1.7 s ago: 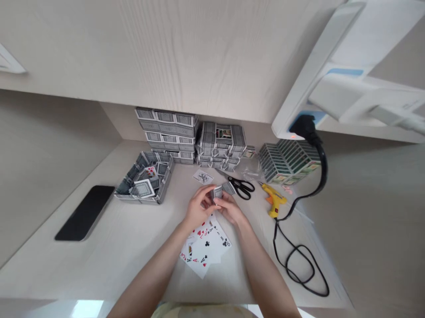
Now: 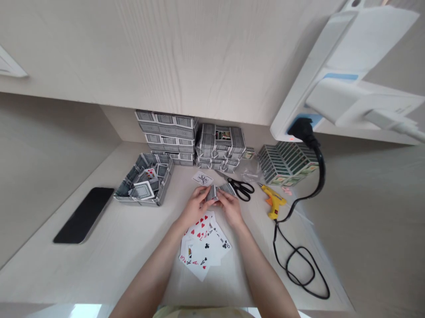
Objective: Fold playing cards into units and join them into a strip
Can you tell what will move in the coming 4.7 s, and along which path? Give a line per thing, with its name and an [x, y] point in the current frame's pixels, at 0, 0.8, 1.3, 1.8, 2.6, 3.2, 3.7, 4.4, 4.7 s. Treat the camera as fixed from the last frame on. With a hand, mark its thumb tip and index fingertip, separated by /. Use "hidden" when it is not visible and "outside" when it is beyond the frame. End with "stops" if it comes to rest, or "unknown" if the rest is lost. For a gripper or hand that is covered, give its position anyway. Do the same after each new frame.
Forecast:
folded grey-backed card unit: [212, 193] [210, 198] [211, 200] [208, 197] [206, 199] [207, 201] [209, 199] [206, 193] [196, 185]
left hand: [212, 203]/[213, 188] [210, 206]/[212, 190] [212, 208]/[214, 193] [208, 205]/[211, 190] [208, 196]/[203, 202] [202, 190]/[205, 201] [205, 192]/[205, 202] [202, 191]/[198, 202] [195, 188]/[194, 195]
right hand: [218, 195]/[216, 190] [216, 198]/[215, 195] [216, 197]/[217, 199] [212, 203]/[212, 194] [203, 208]/[206, 205] [210, 203]/[206, 205] [215, 194]/[211, 205] [218, 192]/[211, 196] [210, 204]/[210, 199]

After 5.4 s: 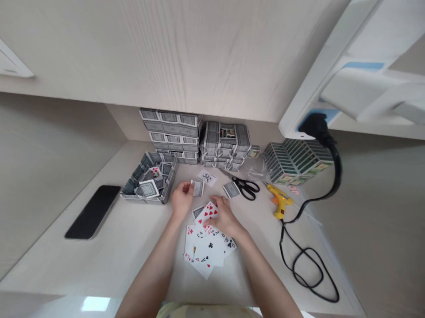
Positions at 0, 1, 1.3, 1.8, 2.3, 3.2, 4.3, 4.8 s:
joker playing card: [207, 178] [211, 178] [212, 178] [212, 193] [219, 197] [215, 195] stops
red-suit number playing card: [208, 213] [233, 187] [235, 188] [227, 192] [229, 192] [224, 195] stops
left hand: [193, 185]/[192, 185] [216, 185]/[204, 171] [214, 185]/[207, 172] [215, 204]/[212, 184] [224, 211]/[222, 184] [212, 192]/[210, 193] [211, 192]/[209, 193] [208, 192]/[210, 192]
right hand: [205, 225]/[210, 198] [238, 189]/[235, 192] [238, 189]/[236, 190] [228, 191]/[227, 195] [226, 192]/[223, 195] [221, 195]/[221, 198] stops

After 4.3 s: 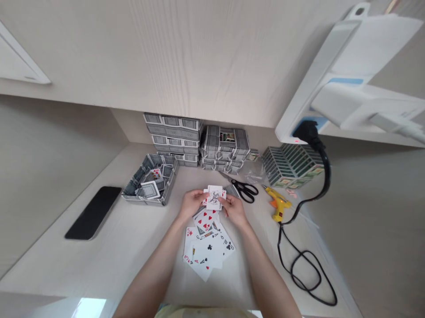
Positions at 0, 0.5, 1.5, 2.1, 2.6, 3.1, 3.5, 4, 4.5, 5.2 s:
left hand: [210, 195]/[208, 195] [207, 194]/[210, 194] [213, 198]/[210, 198] [213, 198]/[210, 198] [213, 197]/[210, 198] [213, 196]/[210, 199] [211, 194]/[208, 201] [210, 195]/[206, 206] stops

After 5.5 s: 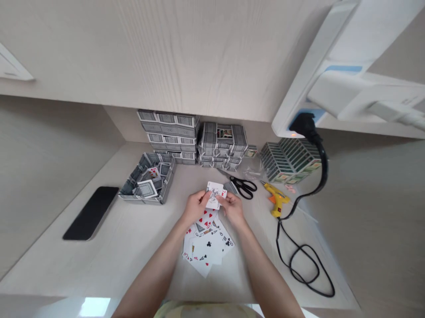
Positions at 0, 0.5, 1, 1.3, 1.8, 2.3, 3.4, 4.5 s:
joker playing card: [214, 195] [218, 193] [217, 195] [217, 196] [214, 197] [214, 195] [221, 196] [223, 200]
left hand: [211, 194]/[206, 204] [214, 196]/[208, 206] [213, 198]/[210, 208] [213, 200]/[209, 208] [213, 196]/[210, 200] [211, 196]/[210, 197] [217, 202]/[217, 203] [218, 207]/[221, 204]
right hand: [217, 196]/[217, 196] [222, 194]/[223, 196] [222, 195]/[222, 196] [220, 196]/[221, 198] [218, 196]/[222, 202] [221, 196]/[218, 194] [225, 197]/[223, 191] [226, 196]/[225, 197]

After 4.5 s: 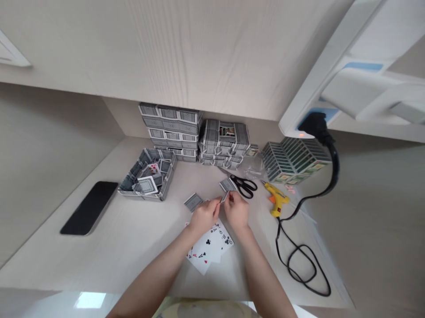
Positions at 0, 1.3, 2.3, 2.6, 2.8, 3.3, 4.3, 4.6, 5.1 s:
joker playing card: [223, 199] [218, 193] [216, 194] [216, 197] [217, 201] [216, 200] stops
red-suit number playing card: [225, 196] [222, 190] [218, 194] [219, 197] [219, 200] stops
left hand: [219, 206]/[221, 202] [214, 199]/[214, 200] [215, 194]/[211, 197] [215, 197]/[212, 198] [215, 198]/[215, 200] [214, 195]/[216, 198] [210, 191]/[213, 190] [211, 190]/[213, 191] [208, 192]/[212, 192]
right hand: [227, 195]/[225, 196] [223, 196]/[221, 198] [224, 191]/[215, 195] [223, 194]/[220, 192] [221, 198]/[224, 200] [223, 194]/[220, 200] [222, 193]/[219, 191] stops

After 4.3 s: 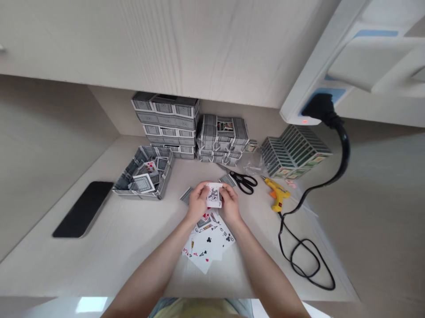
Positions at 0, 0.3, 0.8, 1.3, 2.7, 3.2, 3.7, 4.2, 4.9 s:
left hand: [209, 187]/[212, 186] [210, 187]/[212, 187] [207, 189]/[211, 189] [205, 192]/[211, 193] [208, 186]/[208, 190] [212, 194]/[211, 197] [210, 189]/[209, 193] [213, 193]/[216, 190] [212, 191]/[214, 190]
right hand: [221, 189]/[219, 187] [220, 189]/[220, 188] [219, 190]/[219, 189] [217, 187]/[215, 196] [212, 192]/[212, 201] [213, 194]/[212, 203] [212, 191]/[212, 202] [223, 192]/[218, 188] [221, 190]/[219, 188]

